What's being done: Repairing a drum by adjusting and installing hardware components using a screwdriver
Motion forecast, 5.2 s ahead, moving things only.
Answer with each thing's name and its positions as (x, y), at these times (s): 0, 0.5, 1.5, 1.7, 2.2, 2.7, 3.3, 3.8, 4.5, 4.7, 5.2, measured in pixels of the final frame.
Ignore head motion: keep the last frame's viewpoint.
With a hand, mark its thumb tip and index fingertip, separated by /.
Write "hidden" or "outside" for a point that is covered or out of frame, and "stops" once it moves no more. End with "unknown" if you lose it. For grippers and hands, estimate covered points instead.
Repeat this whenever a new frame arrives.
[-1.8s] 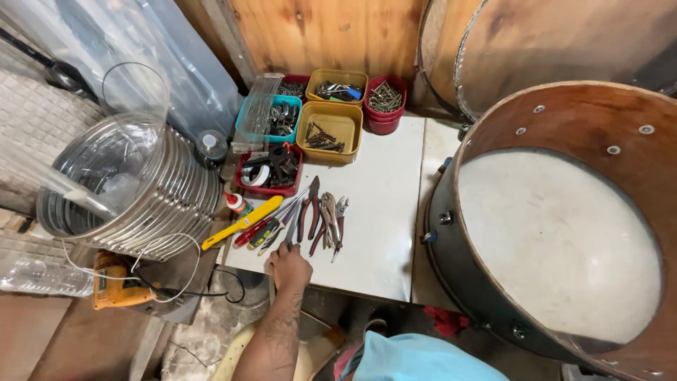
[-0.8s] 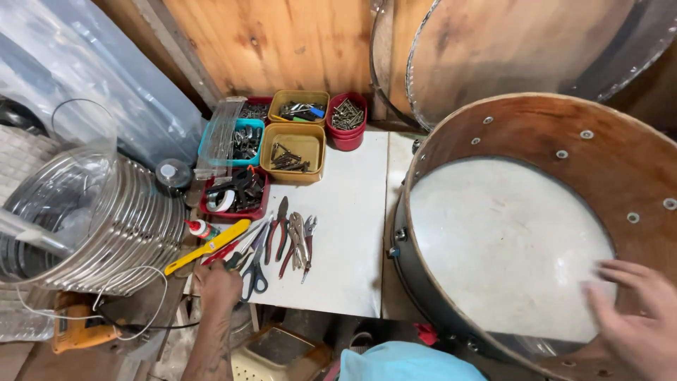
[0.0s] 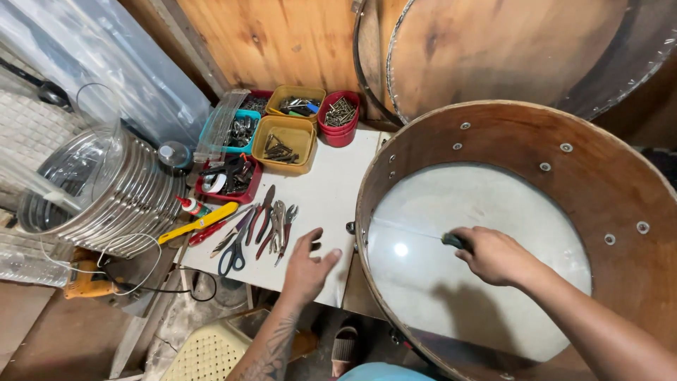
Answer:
screwdriver with dark green and yellow handle: (436, 237) (421, 246) (419, 248) (420, 256) (417, 262) (423, 244) (423, 244) (424, 234) stops
left hand: (343, 255)/(322, 232) (379, 283)/(341, 232) (378, 281)/(340, 230) (379, 282)/(341, 229) (378, 282)/(340, 228) (377, 282)/(341, 229) (377, 281)/(341, 228) (376, 282)/(340, 229) (375, 282)/(341, 229) (376, 283)/(336, 229) (349, 240)/(348, 223)
right hand: (456, 252)/(450, 239) (450, 260)/(445, 247) (446, 268)/(439, 254) (442, 276)/(436, 264) (439, 284)/(430, 276) (464, 262)/(457, 247) (459, 258)/(449, 243) (468, 240)/(460, 227) (454, 246)/(457, 243) (440, 254)/(454, 249) (452, 253)/(449, 236)

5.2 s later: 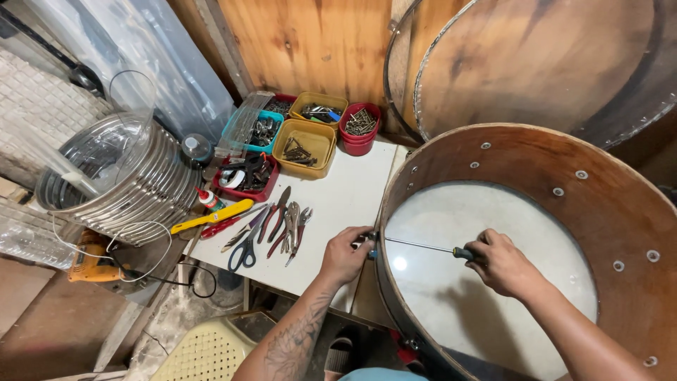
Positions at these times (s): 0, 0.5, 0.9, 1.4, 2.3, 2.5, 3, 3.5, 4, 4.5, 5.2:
left hand: (371, 244)/(371, 227) (369, 230)/(367, 215) stops

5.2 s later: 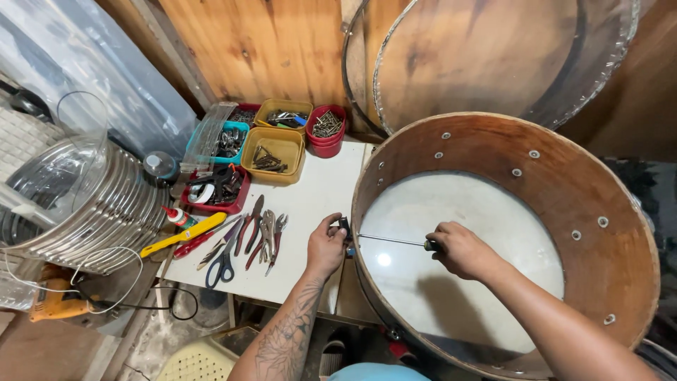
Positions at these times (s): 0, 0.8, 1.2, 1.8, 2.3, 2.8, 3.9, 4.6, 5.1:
screwdriver with dark green and yellow handle: (410, 243) (405, 245) (421, 237) (420, 229) (421, 238) (421, 231) (419, 233) (412, 253) (396, 261)
right hand: (435, 255)/(429, 241) (416, 251)/(419, 252) (404, 241)/(410, 239) (403, 235)/(408, 230) (398, 238)/(402, 239) (392, 238)/(394, 236) (385, 236)/(388, 235) (372, 228)/(377, 239) (361, 227)/(369, 242)

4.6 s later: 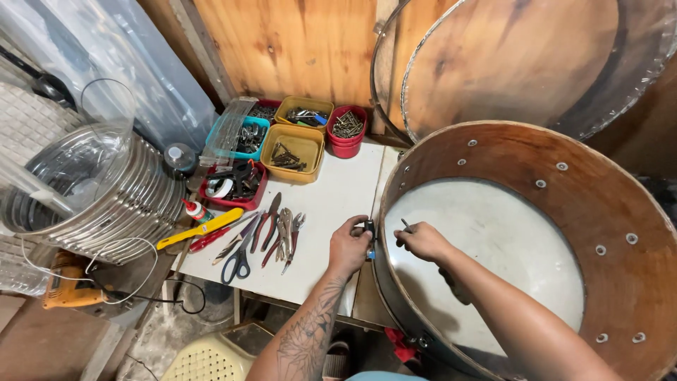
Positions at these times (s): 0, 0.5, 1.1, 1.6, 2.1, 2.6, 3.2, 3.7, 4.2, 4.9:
screwdriver with dark green and yellow handle: (436, 261) (419, 268) (407, 265) (409, 265) (414, 268) hidden hidden hidden hidden hidden
chrome drum lug: (367, 225) (369, 233) (367, 233) (367, 240) (367, 231) (367, 246) (361, 238) (368, 246) (364, 237) (362, 230)
left hand: (369, 235)/(367, 219) (370, 239)/(366, 225) (369, 231)/(371, 226) (372, 239)/(369, 235) (367, 224)/(364, 222) (370, 253)/(366, 247) (367, 241)/(368, 231) (365, 244)/(368, 254) (366, 243)/(368, 230) (369, 228)/(368, 225)
right hand: (395, 234)/(399, 245) (385, 232)/(392, 248) (384, 233)/(389, 247) (385, 238)/(386, 242) (385, 229)/(387, 250) (375, 256)/(388, 252) (382, 257)/(388, 248) (377, 257)/(386, 250) stops

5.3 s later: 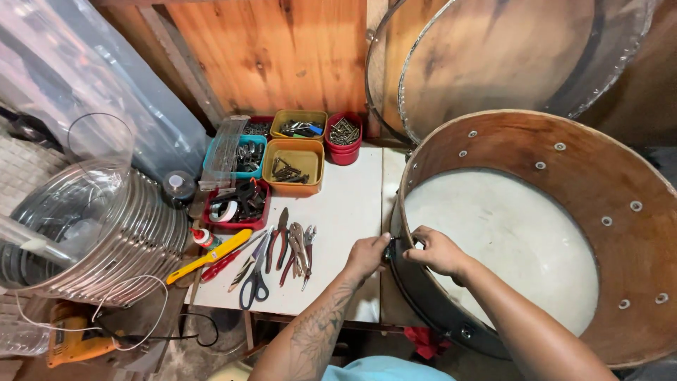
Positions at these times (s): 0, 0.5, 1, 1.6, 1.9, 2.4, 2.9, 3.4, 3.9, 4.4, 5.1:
screwdriver with dark green and yellow handle: (444, 267) (447, 273) (451, 270) (477, 264) (479, 277) (477, 290) (476, 290) (478, 288) (410, 243) (343, 278) (337, 266)
chrome drum lug: (389, 244) (379, 230) (374, 263) (367, 290) (365, 296) (349, 312) (345, 308) (340, 299) (320, 291) (289, 321) (326, 281)
left hand: (390, 234)/(390, 243) (391, 235)/(384, 222) (385, 271)/(382, 245) (358, 289)/(371, 275) (360, 302)/(369, 276) (358, 322)/(357, 295) (354, 322)/(349, 294) (341, 308)/(339, 284) (327, 299)/(324, 283) (298, 326)/(292, 311) (324, 286)/(328, 262)
right hand: (405, 256)/(409, 248) (406, 253)/(407, 245) (404, 253)/(408, 244) (433, 247)/(456, 252) (444, 247)/(447, 257) (454, 271)/(455, 276) (462, 273)/(453, 277) (457, 263)/(454, 268) (421, 241)/(408, 214) (349, 304)/(337, 299) (333, 289)/(328, 263)

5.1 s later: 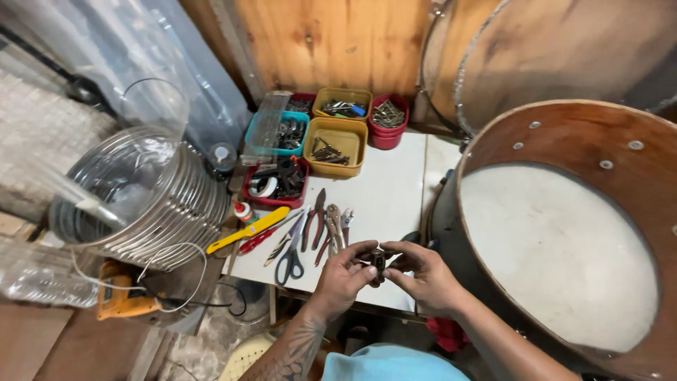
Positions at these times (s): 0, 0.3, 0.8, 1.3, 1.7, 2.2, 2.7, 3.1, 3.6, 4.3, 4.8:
chrome drum lug: (378, 265) (400, 271) (410, 275) (407, 270) (414, 273) (417, 273) (415, 285) (414, 286) (415, 288) (423, 286) (415, 287)
left hand: (375, 270)/(379, 245) (394, 273)/(393, 258) (405, 278)/(405, 273) (402, 274)/(400, 270) (407, 273)/(406, 271) (411, 280)/(408, 269) (410, 286)/(415, 277) (410, 287)/(412, 275) (424, 306)/(423, 271) (421, 296)/(418, 281) (407, 286)/(411, 285)
right hand: (385, 273)/(380, 247) (406, 280)/(403, 254) (413, 282)/(418, 262) (412, 278)/(410, 255) (418, 282)/(423, 262) (416, 287)/(425, 272) (418, 299)/(421, 282) (417, 301)/(422, 276) (434, 282)/(428, 279) (441, 278)/(426, 276) (430, 296)/(428, 272)

